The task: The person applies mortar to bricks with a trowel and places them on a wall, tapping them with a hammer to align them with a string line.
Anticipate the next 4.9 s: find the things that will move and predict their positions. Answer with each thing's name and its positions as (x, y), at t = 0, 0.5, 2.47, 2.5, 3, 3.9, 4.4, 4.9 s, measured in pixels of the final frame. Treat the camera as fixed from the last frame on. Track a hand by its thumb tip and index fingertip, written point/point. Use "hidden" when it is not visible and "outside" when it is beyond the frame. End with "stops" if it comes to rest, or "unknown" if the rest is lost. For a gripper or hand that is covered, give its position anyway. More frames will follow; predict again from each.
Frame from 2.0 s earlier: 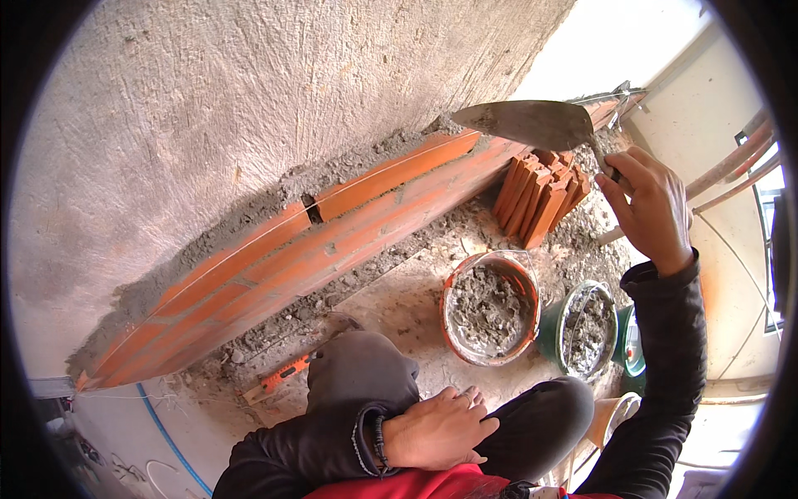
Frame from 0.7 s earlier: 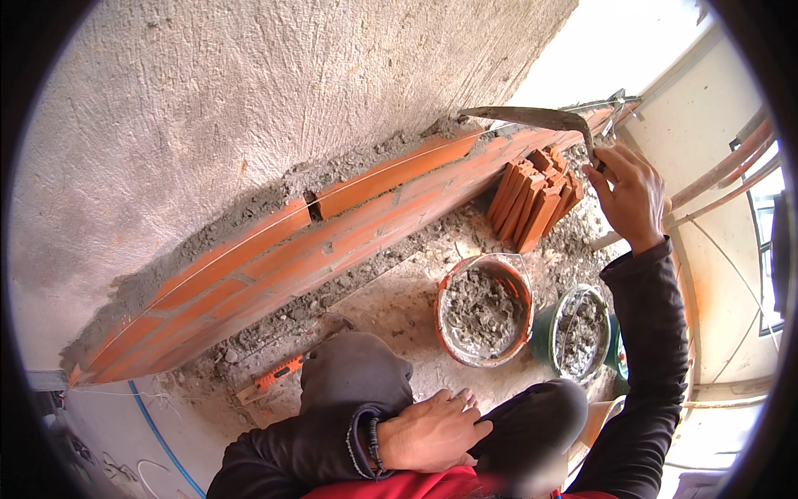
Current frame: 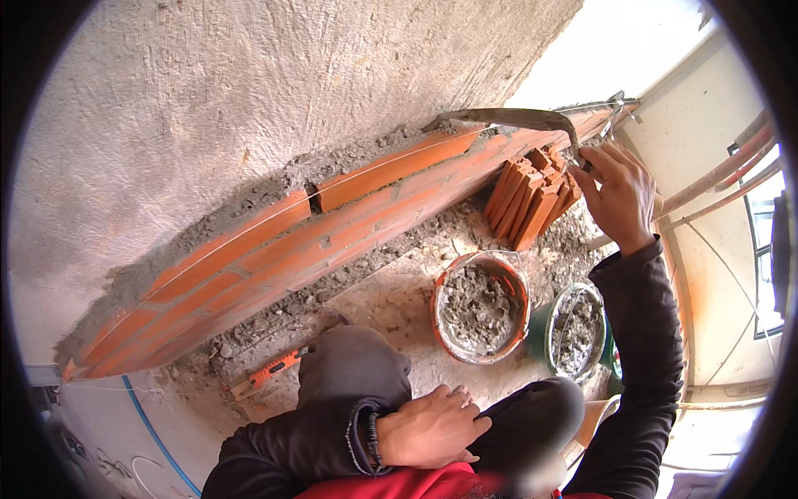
metal masonry trowel with wooden handle: (534, 119) (557, 198) (518, 299) (514, 305) (501, 315) (498, 326) (521, 303) (517, 320)
left hand: (466, 458)/(470, 425) (463, 462)/(463, 428) (468, 453)/(464, 431) (469, 452)/(465, 430) (469, 450)/(467, 433) (474, 458)/(468, 435) (475, 451)/(471, 437) (482, 450)/(476, 439)
right hand: (578, 170)/(588, 156) (592, 257)/(595, 257) (544, 311)/(554, 312) (540, 316)/(549, 316) (533, 336)/(543, 335) (529, 330)/(539, 331) (547, 318)/(557, 319) (550, 323)/(560, 323)

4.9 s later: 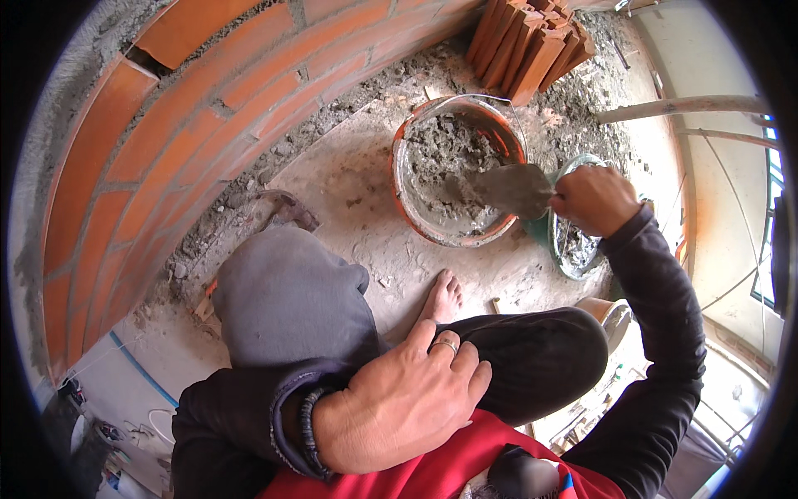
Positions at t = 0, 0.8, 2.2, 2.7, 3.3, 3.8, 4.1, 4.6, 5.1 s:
metal masonry trowel with wooden handle: (516, 190) (510, 181) (500, 150) (329, 27) (313, 30) (311, 24) (330, 46) (325, 76) (268, 67)
left hand: (458, 392)/(451, 372) (461, 389)/(453, 366) (454, 396)/(435, 366) (432, 411)/(420, 382) (409, 410)/(398, 392) (407, 406)/(399, 385) (412, 403)/(405, 383) (406, 408)/(401, 387) (410, 405)/(408, 384)
right hand: (560, 200)/(574, 202) (556, 216)/(564, 208) (560, 181)/(568, 174) (453, 51)/(448, 50) (417, 13)/(411, 2) (409, 37)/(415, 22) (434, 52)/(439, 40) (402, 83)/(398, 83) (362, 39)/(361, 29)

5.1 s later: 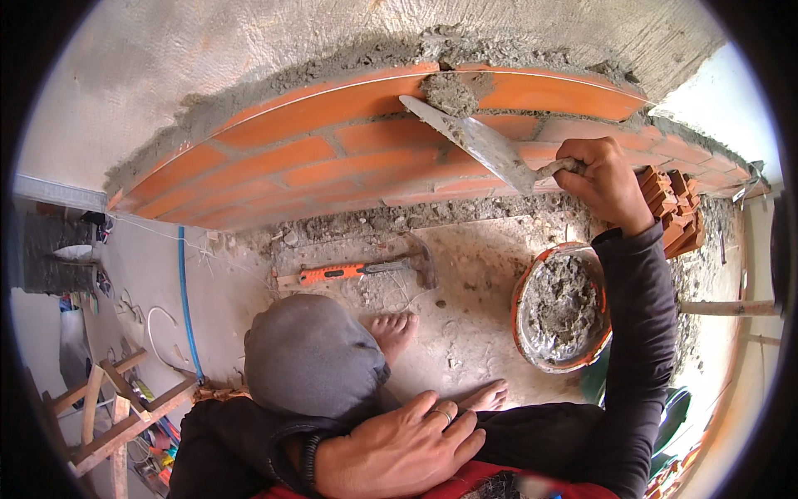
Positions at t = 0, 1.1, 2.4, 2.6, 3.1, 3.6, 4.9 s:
metal masonry trowel with wooden handle: (491, 151) (514, 152) (516, 127) (541, 153) (489, 154) (525, 146) (494, 144)
right hand: (563, 175)/(565, 167) (545, 205)/(541, 210) (569, 194)/(586, 204) (579, 212)/(593, 215) (555, 190)/(558, 178) (577, 199)/(585, 192) (531, 208)/(545, 201)

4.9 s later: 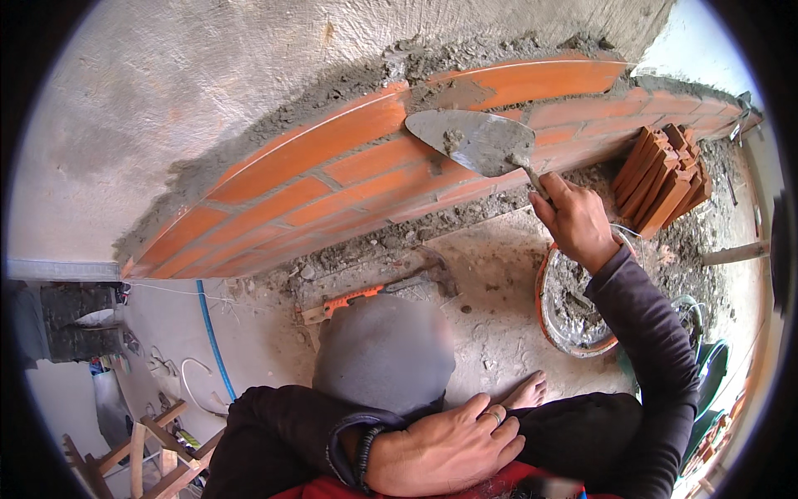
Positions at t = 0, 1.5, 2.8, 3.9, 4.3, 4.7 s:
metal masonry trowel with wooden handle: (484, 142) (591, 145) (466, 164) (569, 132) (608, 118) (633, 124)
left hand: (497, 458)/(504, 444) (505, 450)/(508, 434) (493, 449)/(495, 433) (487, 452)/(508, 425) (487, 460)/(521, 420) (492, 460)/(526, 419)
right hand: (534, 199)/(546, 189) (616, 203)/(624, 201) (495, 225)/(509, 223) (603, 185)/(616, 185) (641, 163)/(650, 166) (658, 172)/(664, 171)

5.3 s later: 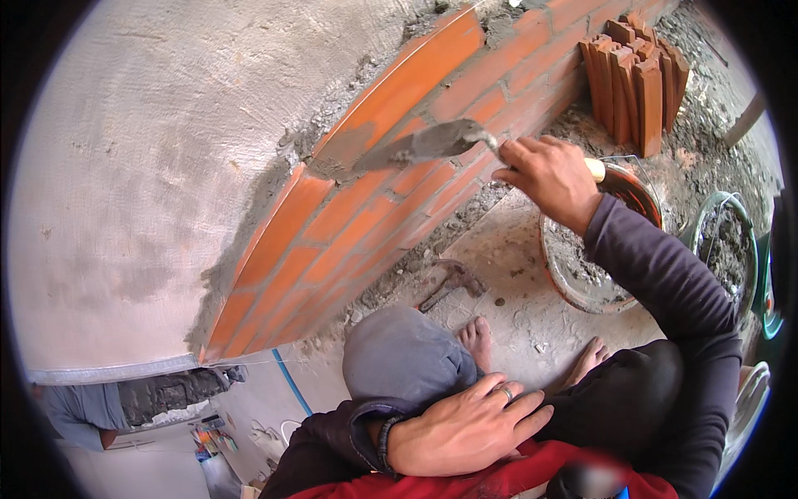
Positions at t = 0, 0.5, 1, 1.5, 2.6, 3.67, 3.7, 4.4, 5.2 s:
metal masonry trowel with wooden handle: (439, 141) (544, 50) (627, 125) (663, 224) (626, 377) (652, 324) (656, 325) (631, 315) (746, 187)
left hand: (516, 455)/(544, 405) (523, 447)/(549, 396) (543, 415)/(558, 370) (575, 376)/(565, 354) outside/(435, 496) outside/(447, 494) outside/(448, 494) outside/(509, 491) outside/(542, 458)
right hand: (503, 174)/(511, 154) (598, 79)/(605, 73) (690, 170)/(696, 166) (699, 297)/(698, 284) (626, 409)/(633, 400) (640, 390)/(648, 389) (640, 390)/(647, 390) (627, 379)/(633, 374) (734, 253)/(733, 249)

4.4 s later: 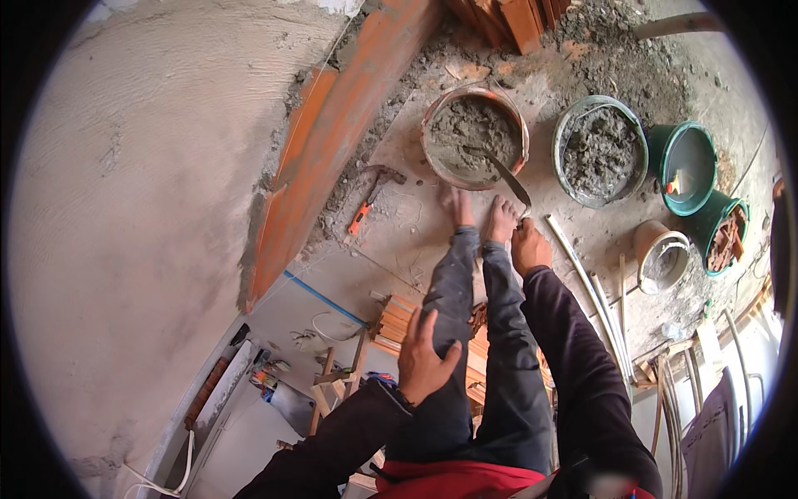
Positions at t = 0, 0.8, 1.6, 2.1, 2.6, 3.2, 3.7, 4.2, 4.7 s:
metal masonry trowel with wooden handle: (514, 186) (621, 105) (660, 150) (608, 195) (630, 194) (642, 153) (633, 170) (626, 172) (633, 171)
left hand: (459, 344)/(433, 309) (468, 327)/(451, 289) (538, 321)/(504, 291) (543, 324)/(509, 296) (541, 326)/(508, 297) (542, 327)/(509, 299) (594, 267)/(586, 235) (567, 145)/(555, 139) (521, 245)/(492, 241)
right hand: (516, 232)/(523, 227) (592, 158)/(594, 153) (627, 186)/(630, 181) (617, 235)/(615, 242) (637, 238)/(639, 233) (652, 197)/(651, 195) (632, 211)/(627, 211) (625, 216)/(625, 212) (641, 216)/(635, 207)

